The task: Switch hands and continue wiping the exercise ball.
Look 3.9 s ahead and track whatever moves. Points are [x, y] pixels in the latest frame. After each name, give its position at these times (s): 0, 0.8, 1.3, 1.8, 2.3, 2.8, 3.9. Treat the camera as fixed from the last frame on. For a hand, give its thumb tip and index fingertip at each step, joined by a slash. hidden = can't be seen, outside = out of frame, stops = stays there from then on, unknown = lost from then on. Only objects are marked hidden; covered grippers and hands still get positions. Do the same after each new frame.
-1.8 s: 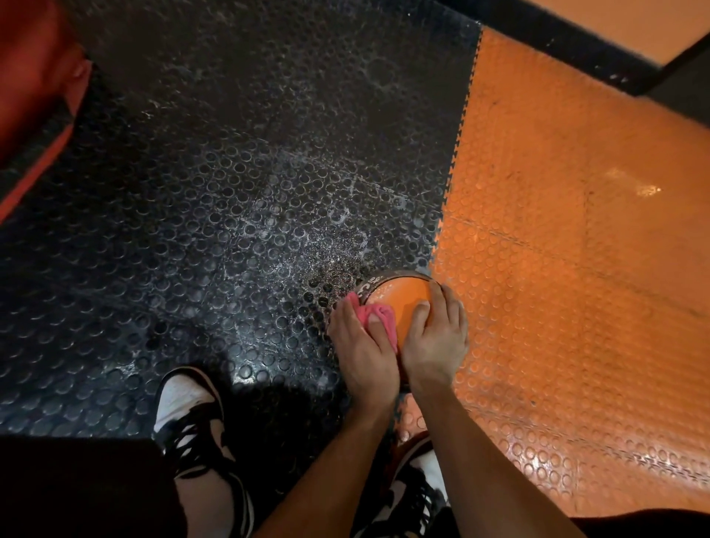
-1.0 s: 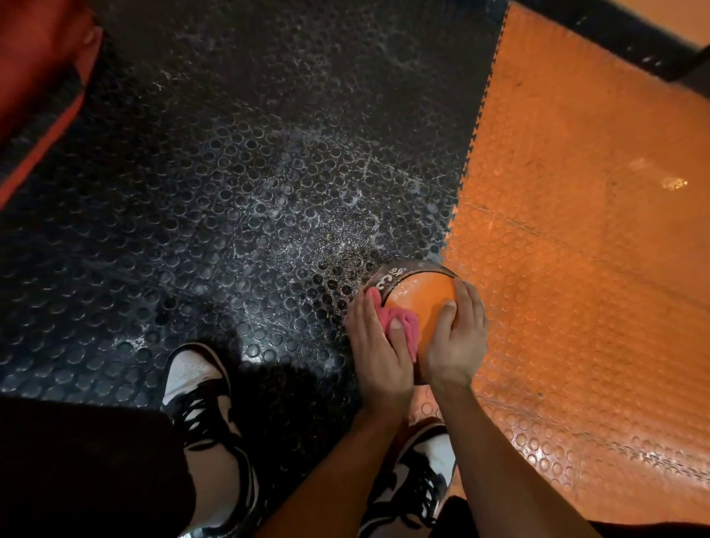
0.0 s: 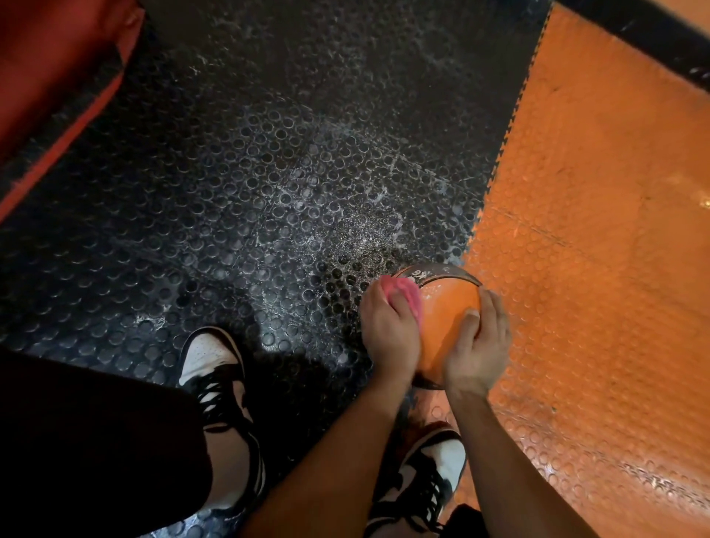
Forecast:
pink cloth: [401, 293] [418, 314] [407, 304] [390, 275] [422, 293] [420, 314] [398, 277]
left hand: [391, 286]/[388, 284] [414, 309]/[396, 289] [401, 304]/[395, 286] [382, 268]/[389, 298] [412, 287]/[404, 282] [418, 314]/[399, 286] [389, 271]/[397, 294]

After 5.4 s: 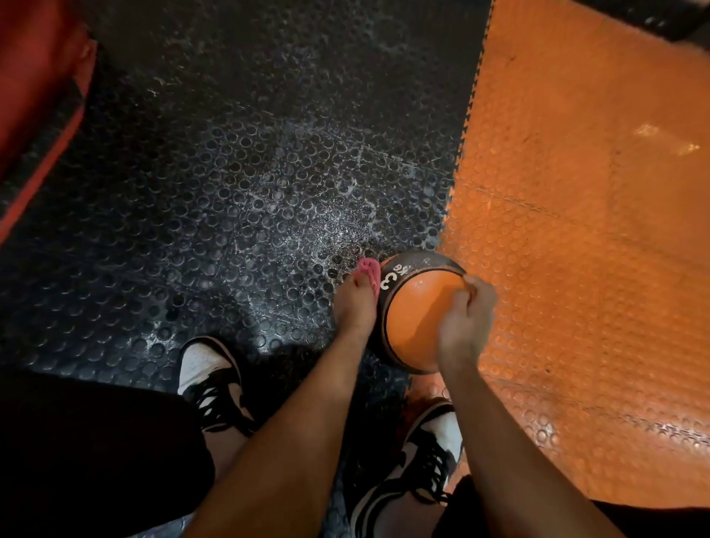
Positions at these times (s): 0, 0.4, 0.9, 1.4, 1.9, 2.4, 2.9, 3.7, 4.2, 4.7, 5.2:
orange and black medicine ball: [420, 312] [426, 320] [420, 324] [414, 324] [399, 321] [398, 326] [406, 326] [405, 327] [402, 330] [402, 331] [406, 335]
pink cloth: [368, 273] [391, 310] [383, 297] [379, 274] [354, 291] [355, 277] [390, 326] [386, 317] [375, 299] [369, 273] [399, 324]
left hand: [362, 271]/[375, 290] [381, 304]/[369, 287] [378, 298]/[374, 285] [370, 263]/[377, 285] [348, 288]/[346, 290] [348, 265]/[357, 295] [391, 325]/[369, 296] [387, 316]/[365, 291] [370, 297]/[360, 288] [363, 268]/[369, 297] [405, 326]/[376, 298]
right hand: [465, 290]/[468, 278] [474, 301]/[481, 295] [467, 309]/[478, 298] [456, 306]/[470, 295] [433, 291]/[449, 275] [432, 303]/[447, 287] [446, 312]/[456, 294] [445, 314]/[455, 295] [444, 316]/[454, 297] [441, 318]/[452, 296] [450, 327]/[458, 305]

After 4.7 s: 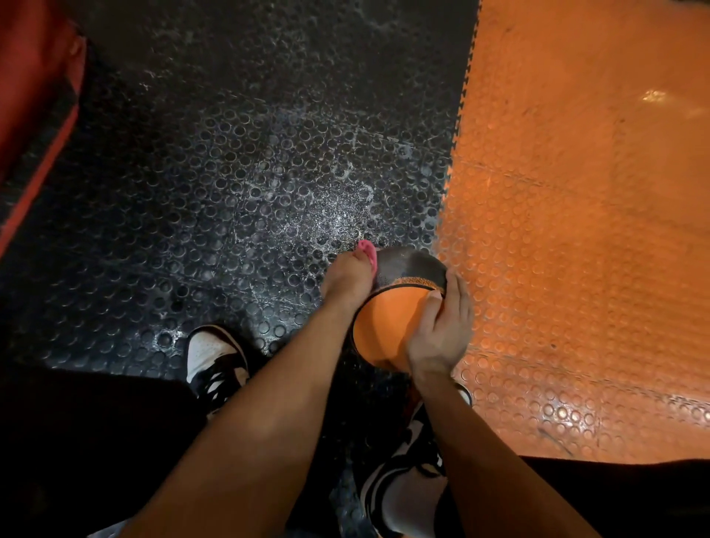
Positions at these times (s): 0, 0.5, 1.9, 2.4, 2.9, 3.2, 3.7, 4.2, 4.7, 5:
pink cloth: [367, 254] [398, 301] [374, 257] [374, 245] [390, 280] [378, 249] [402, 292] [387, 244] [405, 246] [403, 254]
left hand: [361, 249]/[368, 278] [404, 303]/[374, 277] [371, 255]/[365, 270] [370, 241]/[372, 271] [399, 287]/[370, 266] [373, 246]/[375, 271] [406, 293]/[380, 268] [382, 239]/[381, 269] [404, 240]/[394, 264] [404, 246]/[393, 253]
right hand: [439, 294]/[451, 273] [450, 303]/[458, 281] [435, 293]/[445, 272] [426, 293]/[440, 269] [428, 291]/[441, 274] [430, 300]/[441, 275] [436, 301]/[444, 279] [436, 305]/[443, 277] [429, 302]/[439, 276] [426, 300]/[435, 274]

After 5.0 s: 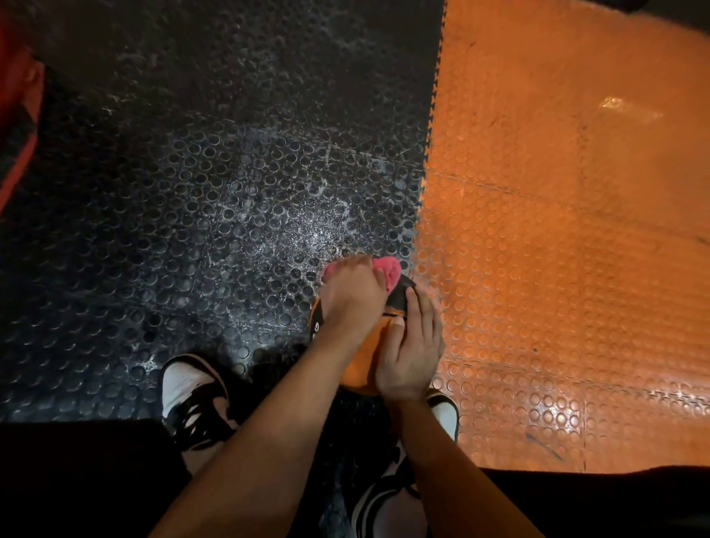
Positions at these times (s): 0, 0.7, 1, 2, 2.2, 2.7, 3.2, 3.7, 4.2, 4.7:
orange and black medicine ball: [375, 329] [388, 331] [398, 328] [409, 334] [404, 338] [422, 335] [425, 330] [431, 328] [430, 327] [424, 329]
pink cloth: [379, 272] [334, 289] [365, 319] [385, 305] [359, 286] [388, 323] [392, 277] [404, 293] [413, 318] [386, 272]
left hand: [379, 264]/[370, 271] [326, 287]/[334, 303] [363, 319]/[342, 295] [380, 296]/[372, 282] [357, 275]/[366, 305] [379, 325]/[364, 315] [383, 272]/[383, 278] [396, 283]/[390, 275] [414, 322]/[395, 295] [381, 264]/[388, 295]
right hand: [404, 318]/[412, 290] [429, 324]/[431, 295] [442, 308]/[442, 290] [447, 293]/[453, 285] [440, 297]/[444, 288] [448, 288]/[470, 285] [453, 286]/[466, 281] [455, 283]/[469, 277] [456, 283]/[466, 276] [454, 288]/[463, 279]

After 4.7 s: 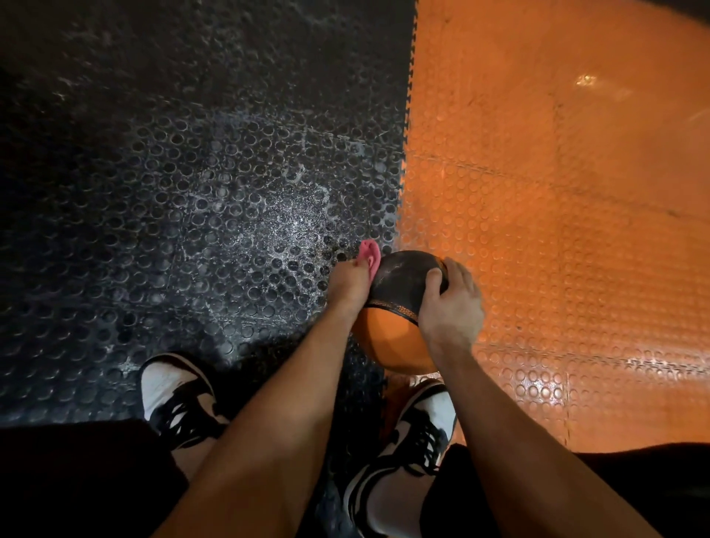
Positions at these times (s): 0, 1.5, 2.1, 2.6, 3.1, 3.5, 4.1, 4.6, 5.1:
orange and black medicine ball: [409, 312] [405, 312] [411, 314] [405, 309] [405, 309] [406, 309] [408, 298] [401, 277] [394, 269]
pink cloth: [369, 256] [393, 245] [435, 273] [373, 254] [427, 255] [422, 263] [374, 240] [360, 271] [385, 280]
left hand: [364, 249]/[372, 280] [388, 237]/[384, 263] [436, 263]/[425, 257] [370, 243]/[371, 256] [426, 240]/[416, 255] [420, 256]/[411, 251] [369, 229]/[376, 251] [352, 262]/[342, 251] [390, 283]/[362, 256]
right hand: [438, 269]/[447, 260] [457, 286]/[457, 265] [458, 303]/[455, 287] [459, 286]/[456, 269] [454, 288]/[453, 269] [457, 290]/[454, 274] [467, 264]/[459, 253] [400, 242]/[400, 217] [407, 221]/[410, 208]

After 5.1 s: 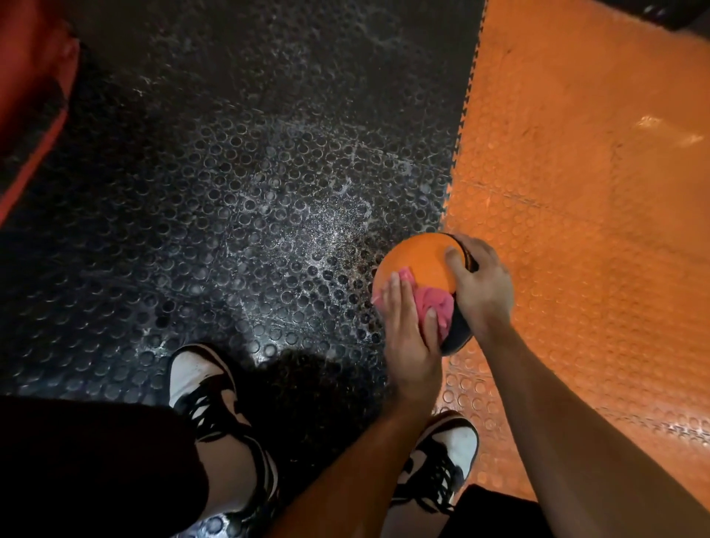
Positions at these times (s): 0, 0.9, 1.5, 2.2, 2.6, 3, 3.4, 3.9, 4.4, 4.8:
orange and black medicine ball: [432, 294] [428, 288] [420, 285] [420, 293] [415, 301] [400, 306] [402, 304] [397, 302] [399, 298] [395, 292]
pink cloth: [424, 304] [386, 273] [392, 301] [395, 286] [368, 290] [414, 245] [425, 283] [411, 238] [424, 261] [409, 246]
left hand: [428, 308]/[403, 277] [378, 269]/[375, 264] [383, 298]/[364, 282] [394, 286]/[381, 259] [367, 289]/[361, 283] [412, 235]/[400, 245] [430, 296]/[431, 261] [409, 233]/[398, 244] [435, 258]/[430, 232] [381, 233]/[378, 212]
right hand: [453, 248]/[456, 234] [452, 239]/[455, 228] [437, 231]/[444, 220] [452, 259]/[460, 240] [474, 274]/[472, 273] [445, 288]/[446, 268] [462, 285]/[460, 265] [443, 277]/[438, 257] [451, 271]/[439, 253] [451, 227]/[476, 204]

